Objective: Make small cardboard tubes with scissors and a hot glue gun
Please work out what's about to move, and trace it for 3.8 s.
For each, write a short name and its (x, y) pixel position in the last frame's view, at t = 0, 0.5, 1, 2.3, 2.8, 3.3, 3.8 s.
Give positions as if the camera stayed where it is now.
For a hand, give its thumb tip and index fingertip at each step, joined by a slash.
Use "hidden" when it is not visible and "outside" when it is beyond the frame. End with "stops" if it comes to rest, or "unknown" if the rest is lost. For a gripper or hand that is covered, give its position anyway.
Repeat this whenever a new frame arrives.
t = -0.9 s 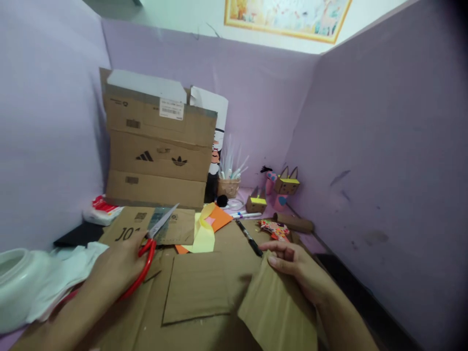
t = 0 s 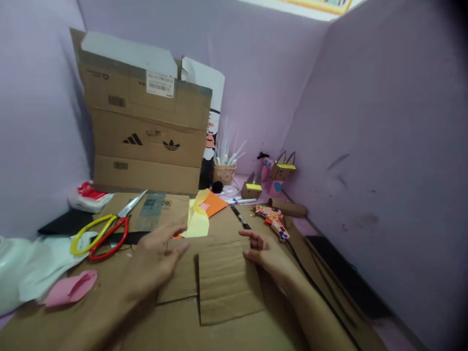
creased cardboard piece for a tube: (230, 282) (221, 255) (239, 300) (242, 291) (241, 291) (244, 286) (241, 283)
left hand: (182, 239)/(183, 229) (198, 252)/(202, 247) (207, 301)/(228, 296) (225, 276)/(223, 280) unknown
right hand: (242, 253)/(238, 232) (244, 245)/(243, 226) (264, 309)/(248, 301) (285, 302)/(265, 294) (279, 300)/(258, 291) (277, 296)/(259, 291) (277, 282)/(261, 280)

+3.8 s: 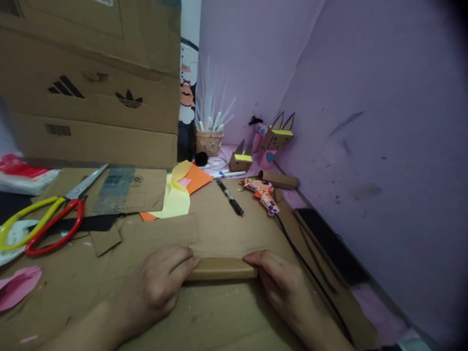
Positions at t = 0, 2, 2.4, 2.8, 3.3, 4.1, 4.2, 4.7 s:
creased cardboard piece for a tube: (222, 268) hidden hidden hidden (220, 282) (216, 287) stops
colorful patterned hot glue gun: (261, 193) (261, 193) (259, 188) (261, 210) (275, 226) (220, 255) (215, 253) (188, 257)
right hand: (261, 262)/(244, 263) (276, 197)/(273, 198) (261, 204)/(260, 202) (257, 240)/(254, 224) (268, 248)/(268, 259) (225, 279)/(219, 258) (219, 277)/(217, 259) (196, 284)/(205, 286)

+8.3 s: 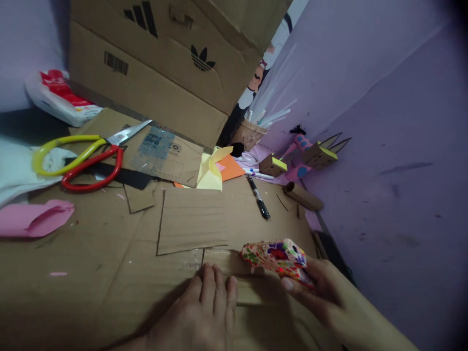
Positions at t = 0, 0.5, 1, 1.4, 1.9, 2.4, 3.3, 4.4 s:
colorful patterned hot glue gun: (278, 259) (289, 262) (297, 266) (302, 268) (304, 271) (313, 270) (311, 282) (307, 281)
right hand: (276, 281)/(274, 278) (286, 286)/(280, 275) (295, 289)/(288, 278) (297, 289)/(287, 278) (302, 295)/(294, 285) (312, 296)/(308, 287) (307, 300)/(295, 290) (302, 301)/(292, 283)

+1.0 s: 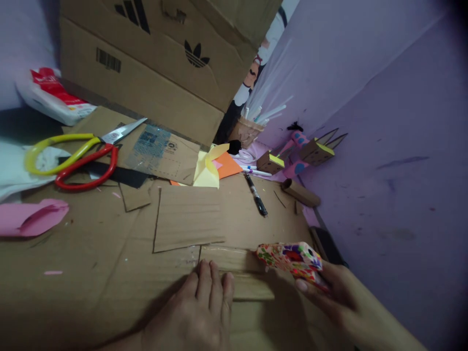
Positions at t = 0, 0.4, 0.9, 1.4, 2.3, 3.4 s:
colorful patterned hot glue gun: (293, 261) (297, 263) (300, 266) (309, 264) (306, 276) (303, 275)
right hand: (290, 283)/(285, 273) (293, 283)/(284, 273) (298, 289)/(290, 280) (307, 290)/(304, 281) (302, 294)/(291, 285) (297, 295)/(289, 278)

